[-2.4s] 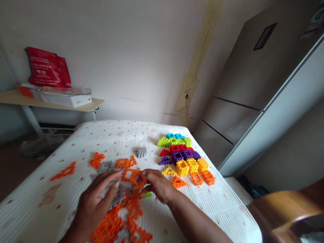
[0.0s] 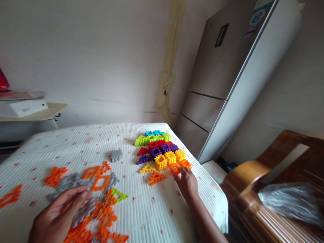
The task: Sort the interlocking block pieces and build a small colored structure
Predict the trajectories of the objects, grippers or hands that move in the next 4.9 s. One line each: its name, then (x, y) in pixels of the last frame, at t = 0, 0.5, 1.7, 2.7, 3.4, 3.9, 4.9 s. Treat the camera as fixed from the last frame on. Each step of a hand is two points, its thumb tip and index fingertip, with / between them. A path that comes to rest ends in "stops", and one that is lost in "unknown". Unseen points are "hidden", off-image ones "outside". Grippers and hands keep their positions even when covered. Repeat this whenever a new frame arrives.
orange square window block: (93, 173) (93, 173) (92, 164) (129, 199) (125, 193) (186, 164) (185, 165)
left hand: (86, 192)/(85, 189) (87, 192)/(85, 189) (91, 168)/(94, 160) (120, 199)/(123, 188) (121, 197)/(117, 203) (107, 190)/(110, 193) (98, 190)/(102, 196)
right hand: (178, 174)/(177, 172) (176, 173)/(177, 169) (169, 177)/(167, 183) (137, 190)/(134, 190) (119, 211)/(127, 191) (186, 166)/(187, 161) (186, 167)/(189, 161)

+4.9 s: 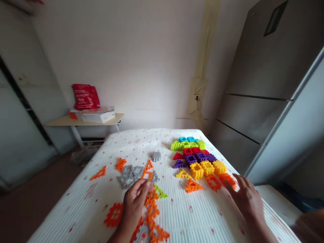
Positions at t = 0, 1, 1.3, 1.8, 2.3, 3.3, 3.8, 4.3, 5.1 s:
orange triangle block: (121, 163) (128, 168) (130, 170) (146, 179) (151, 184) (159, 195) (156, 192) (162, 198) (193, 184)
orange triangle block: (120, 167) (126, 173) (129, 175) (145, 185) (145, 184) (148, 187) (145, 185) (152, 191) (148, 186)
right hand: (228, 182)/(232, 176) (227, 185)/(227, 179) (224, 184)/(223, 178) (171, 192)/(167, 184) (157, 197)/(156, 185) (164, 188)/(159, 189) (164, 196)/(161, 184) (171, 198)/(164, 196) (198, 187)/(192, 181)

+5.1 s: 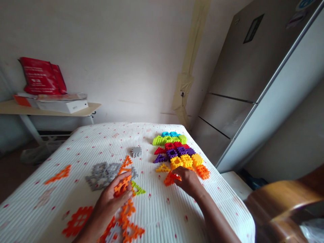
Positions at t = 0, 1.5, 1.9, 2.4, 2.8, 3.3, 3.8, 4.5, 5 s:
orange triangle block: (122, 185) (172, 177) (174, 177) (174, 178) (174, 178) (174, 178) (174, 178) hidden hidden
orange triangle block: hidden (136, 196) (136, 196) (136, 196) (136, 197) (135, 196) (134, 190) (159, 179) (175, 178)
left hand: (132, 187)/(130, 174) (168, 184)/(168, 181) (169, 183)/(169, 180) (161, 185)/(163, 181) (124, 204)/(131, 201) (127, 198)/(134, 196) (126, 195)/(134, 183) (127, 195)/(130, 183) (127, 196)/(132, 190)
right hand: (177, 179)/(171, 175) (182, 183)/(176, 173) (182, 182)/(174, 174) (184, 181)/(176, 171) (163, 192)/(152, 188) (143, 196)/(135, 193) (144, 190)/(138, 186) (162, 180)/(158, 175) (179, 178)/(174, 177)

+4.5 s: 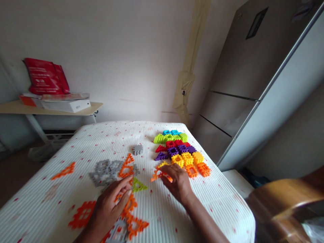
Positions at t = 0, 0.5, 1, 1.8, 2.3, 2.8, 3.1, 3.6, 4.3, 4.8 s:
orange triangle block: (159, 175) (175, 175) (175, 175) (173, 175) (173, 175) (173, 175) (173, 175) hidden hidden hidden
orange triangle block: (129, 159) (129, 159) (129, 159) (130, 159) (130, 156) (147, 184) (153, 190) (175, 174) stops
left hand: (128, 191)/(132, 179) (129, 191)/(134, 186) (128, 191)/(134, 186) (130, 161)/(127, 162) (127, 158)/(130, 159) (143, 182)/(143, 173) (148, 187)/(148, 178) (148, 189)/(151, 182) (166, 179)/(167, 181) (167, 180)/(168, 182)
right hand: (163, 177)/(159, 172) (179, 176)/(175, 174) (179, 177)/(175, 173) (177, 178)/(171, 179) (176, 178)/(171, 179) (152, 190)/(150, 183) (154, 194)/(151, 190) (181, 173)/(177, 169) (179, 175)/(174, 173) (180, 176)/(174, 173)

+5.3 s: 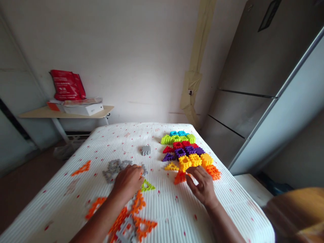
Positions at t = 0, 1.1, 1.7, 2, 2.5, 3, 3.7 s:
orange triangle block: hidden (153, 173) (151, 186) (152, 184) (164, 184) (182, 174) (184, 175)
left hand: (142, 177)/(146, 176) (152, 177)/(149, 166) (148, 178)/(146, 177) (149, 178)/(145, 182) (158, 186)/(155, 187) (170, 186)/(173, 175) (178, 182)/(177, 179)
right hand: (188, 176)/(185, 175) (161, 180)/(156, 173) (158, 187)/(154, 178) (155, 190)/(155, 178) (169, 184)/(164, 174) (188, 175)/(178, 169) (192, 178)/(184, 168)

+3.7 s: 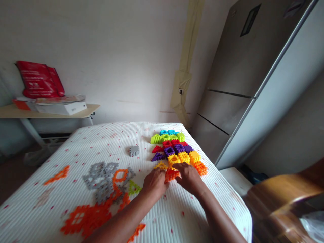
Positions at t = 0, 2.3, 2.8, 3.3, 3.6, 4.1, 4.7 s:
orange triangle block: (59, 175) (59, 175) (60, 175) (108, 182) (141, 188) (167, 175) (170, 174)
left hand: (166, 182)/(166, 178) (79, 180)/(86, 175) (56, 180)/(62, 177) unknown
right hand: (179, 176)/(172, 167) (154, 203)/(153, 207) (144, 216)/(150, 222) (146, 215)/(148, 218) (152, 198)/(149, 188) (176, 179)/(172, 178) (177, 173)/(174, 175)

